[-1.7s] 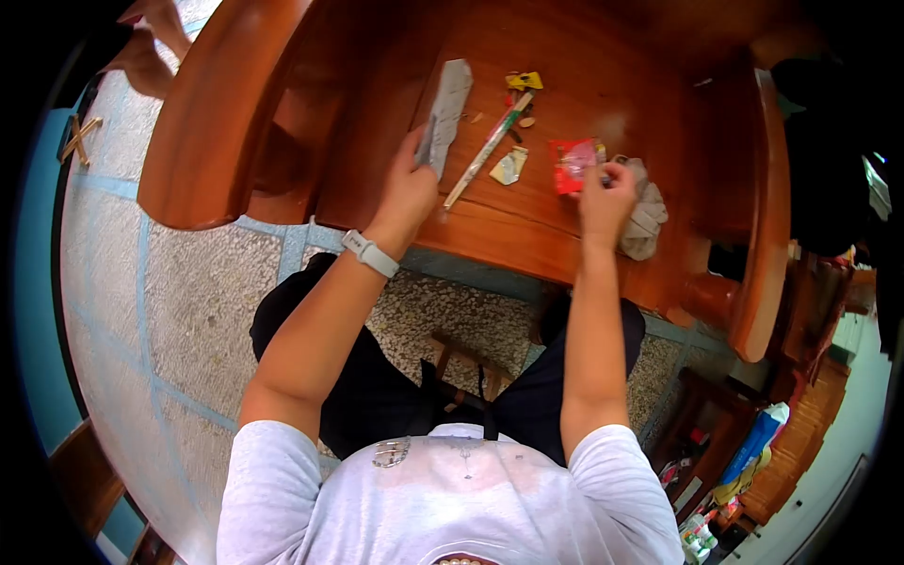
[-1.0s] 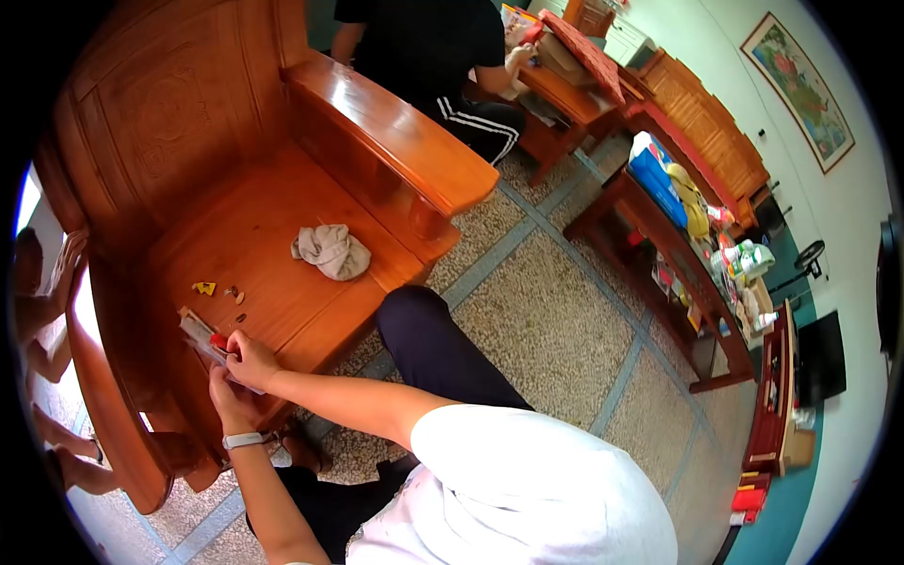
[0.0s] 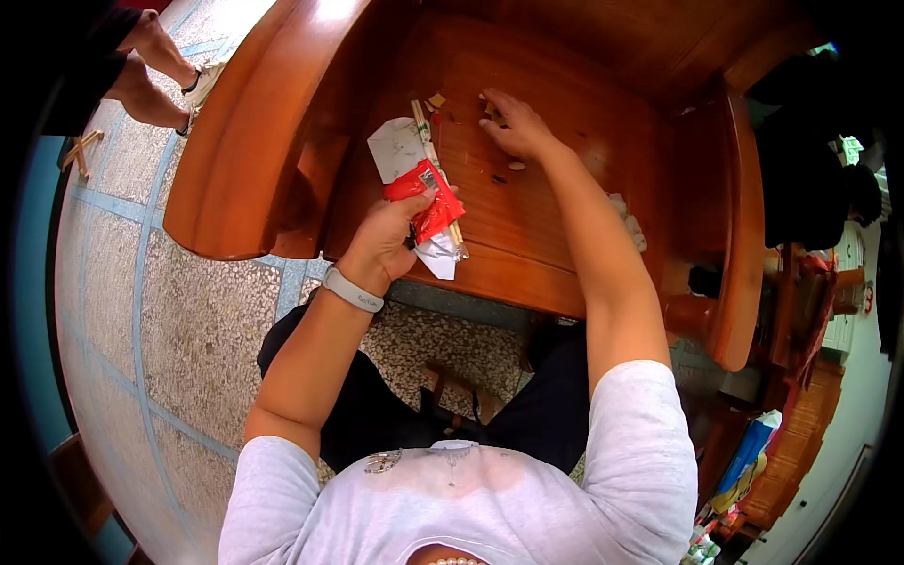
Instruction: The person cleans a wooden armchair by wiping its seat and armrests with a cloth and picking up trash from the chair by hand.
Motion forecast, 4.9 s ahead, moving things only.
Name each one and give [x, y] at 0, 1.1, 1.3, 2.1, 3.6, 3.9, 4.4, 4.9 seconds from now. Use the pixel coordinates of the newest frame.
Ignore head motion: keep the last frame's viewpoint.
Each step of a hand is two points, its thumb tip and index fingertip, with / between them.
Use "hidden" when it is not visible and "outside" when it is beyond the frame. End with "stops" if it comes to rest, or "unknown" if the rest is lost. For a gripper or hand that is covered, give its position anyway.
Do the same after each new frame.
bunch of trash (white paper, red wrapper, chopsticks): [422, 195] [423, 208] [426, 208] [411, 193] [406, 202] [405, 209] stops
left hand: [432, 189]/[436, 178] [433, 205]/[438, 187] [434, 203]/[440, 188] [416, 184]/[429, 181] [396, 189]/[424, 196] [400, 187]/[418, 188] [402, 189]/[418, 191] [404, 194]/[420, 198]
right hand: [486, 123]/[489, 93] [498, 168]/[494, 158] [470, 170]/[467, 165] [416, 213]/[415, 195] [420, 264]/[412, 240] [489, 207]/[492, 191] [472, 101]/[505, 88] [423, 136]/[423, 108]

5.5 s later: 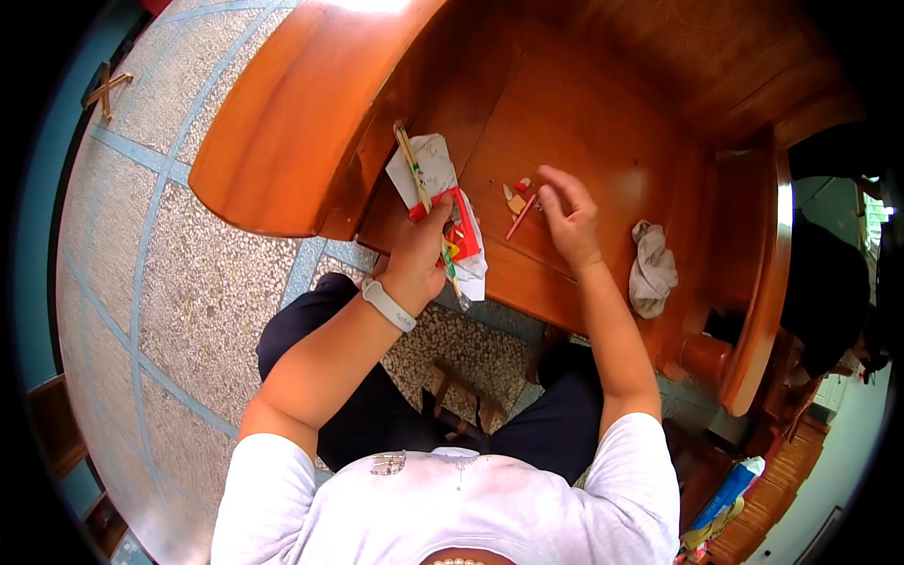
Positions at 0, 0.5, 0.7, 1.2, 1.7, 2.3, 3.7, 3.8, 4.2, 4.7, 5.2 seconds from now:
small scraps with pink stick: [518, 202] [513, 202] [513, 202] [510, 203] [456, 230] [513, 199] [455, 234] [456, 233] [456, 235] [455, 237] hidden
right hand: [539, 194]/[542, 177] [506, 204]/[522, 176] [508, 199]/[517, 184] [521, 192]/[517, 187] [474, 236]/[468, 220] [510, 202]/[533, 187] [526, 196]/[536, 186] [508, 187]/[523, 179] [494, 178]/[498, 174] [498, 207]/[494, 200] [511, 170]/[513, 158]

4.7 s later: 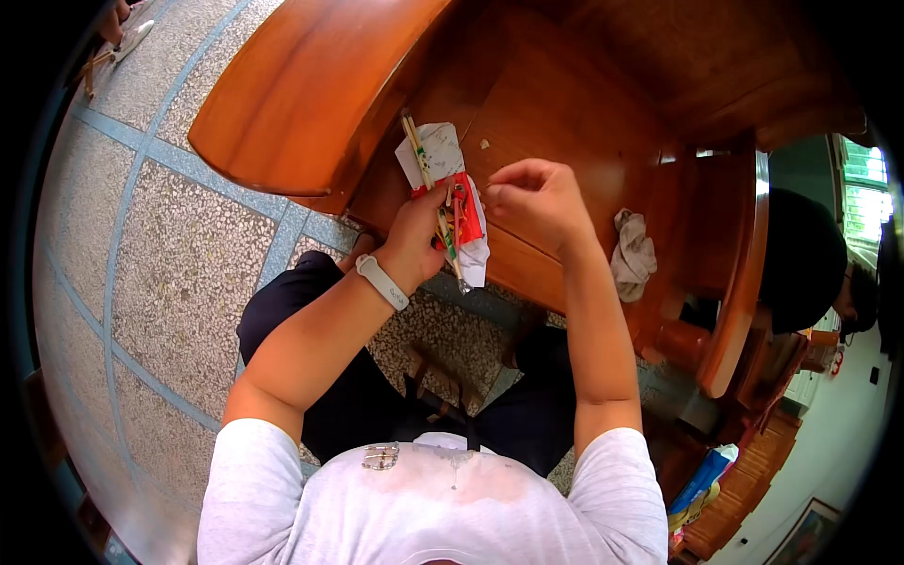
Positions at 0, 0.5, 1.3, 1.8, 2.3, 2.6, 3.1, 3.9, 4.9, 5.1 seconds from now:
bunch of trash (white paper, red wrapper, chopsticks): [449, 202] [451, 205] [456, 203] [463, 217] [501, 238] [479, 233] [450, 229] [460, 232] [444, 244] [447, 241]
beige cloth: [633, 254] [633, 254] [633, 254] [633, 254] [633, 254] [633, 254] [633, 254] [633, 254] [626, 228] [623, 201]
left hand: [447, 180]/[463, 180] [447, 179]/[466, 183] [454, 186]/[461, 185] [470, 189]/[479, 196] [513, 214]/[520, 217] [487, 206]/[497, 211] [454, 205]/[466, 207] [466, 208]/[478, 213] [450, 222]/[459, 225] [453, 222]/[461, 224]
right hand: [498, 188]/[494, 181] [508, 154]/[510, 143] [506, 177]/[508, 168] [503, 209]/[506, 201] [548, 241]/[550, 226] [575, 231]/[576, 218] [501, 175]/[505, 168] [560, 246]/[561, 233] [627, 221]/[646, 206] [624, 191]/[639, 182]

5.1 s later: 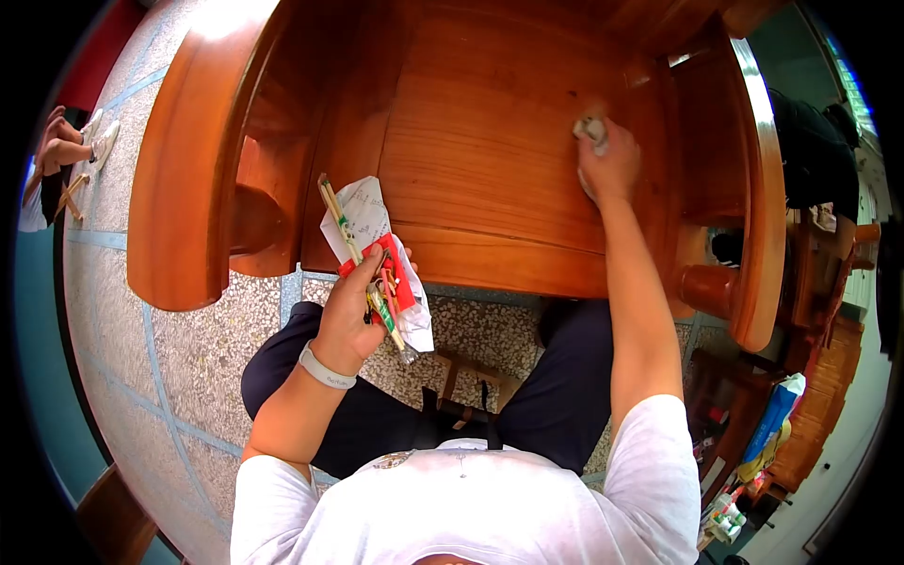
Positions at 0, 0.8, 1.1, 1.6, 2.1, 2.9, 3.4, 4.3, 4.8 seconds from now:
bunch of trash (white paper, red wrapper, chopsticks): [380, 266] [389, 271] [391, 272] [383, 256] [379, 264] [377, 278] [383, 266] [392, 391] [384, 315]
beige cloth: [592, 147] [565, 191] [624, 229] [577, 51] [401, 162] [584, 183] [391, 221] [610, 297] [578, 232]
left hand: [377, 247]/[392, 243] [387, 249]/[405, 251] [386, 250]/[405, 251] [380, 244]/[396, 243] [382, 247]/[398, 244] [366, 263]/[373, 262] [370, 259]/[383, 251] [389, 373]/[400, 375] [392, 296]/[409, 301]
right hand: [584, 137]/[600, 120] [580, 170]/[588, 152] [615, 219]/[645, 206] [568, 47]/[578, 31] [401, 162]/[385, 149] [579, 163]/[593, 148] [399, 249]/[383, 239] [654, 285]/[649, 256] [625, 255]/[644, 239]

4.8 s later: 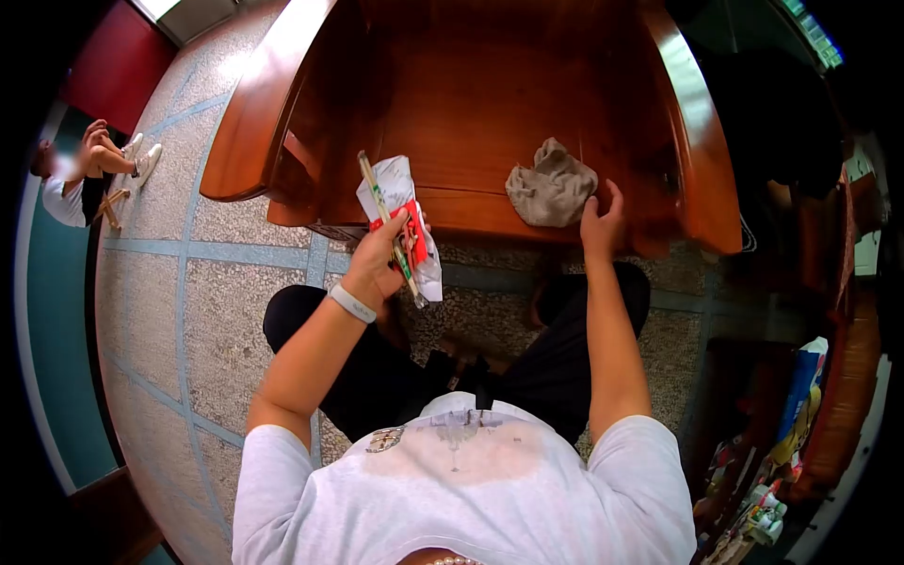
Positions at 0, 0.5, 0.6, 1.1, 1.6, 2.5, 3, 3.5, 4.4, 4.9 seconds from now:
bunch of trash (white paper, red wrapper, chopsticks): [401, 229] [402, 220] [387, 214] [380, 212] [386, 214] [387, 215] [397, 208] [421, 201] [418, 210] [419, 224]
beige cloth: [551, 185] [533, 147] [475, 138] [447, 159] [602, 122] [359, 144] [481, 238] [447, 87] [615, 175] [615, 214]
left hand: [407, 213]/[419, 219] [403, 199]/[418, 206] [388, 193]/[403, 199] [384, 193]/[401, 198] [393, 202]/[406, 206] [390, 202]/[409, 206] [403, 193]/[416, 197] [426, 186]/[434, 191] [421, 193]/[433, 200] [418, 204]/[432, 207]
right hand: [590, 196]/[606, 185] [522, 149]/[536, 128] [470, 143]/[476, 121] [460, 169]/[455, 144] [601, 124]/[609, 107] [361, 160]/[364, 156] [497, 234]/[491, 222] [446, 104]/[446, 88] [602, 171]/[617, 167] [603, 215]/[620, 214]

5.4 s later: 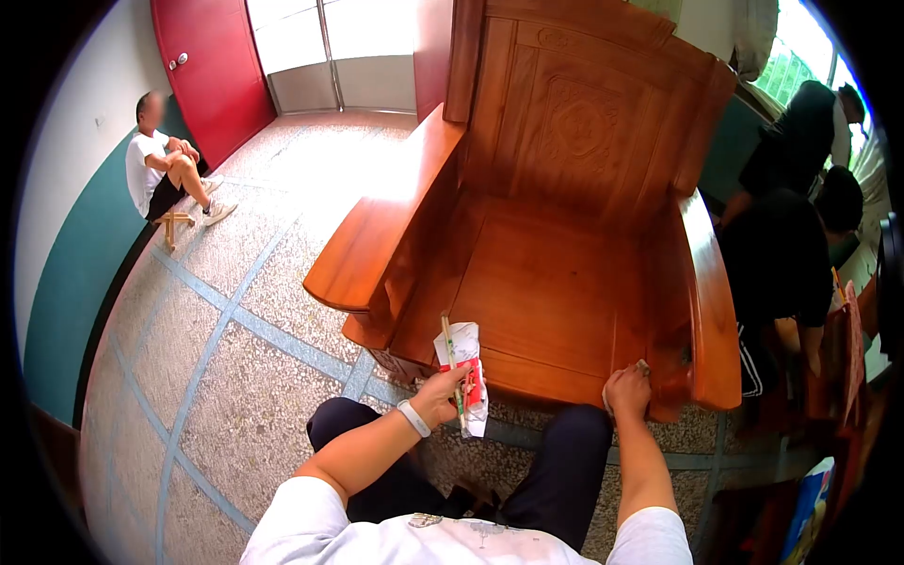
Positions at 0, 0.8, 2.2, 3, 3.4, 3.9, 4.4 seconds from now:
beige cloth: [627, 380] [618, 381] [647, 359] [627, 342] [562, 417] [650, 420] [639, 419]
right hand: [623, 371]/[632, 370] [622, 362]/[632, 362] [658, 359]/[668, 354] [630, 340]/[629, 333] [586, 404]/[575, 393] [665, 411]/[665, 409] [651, 417]/[665, 415]

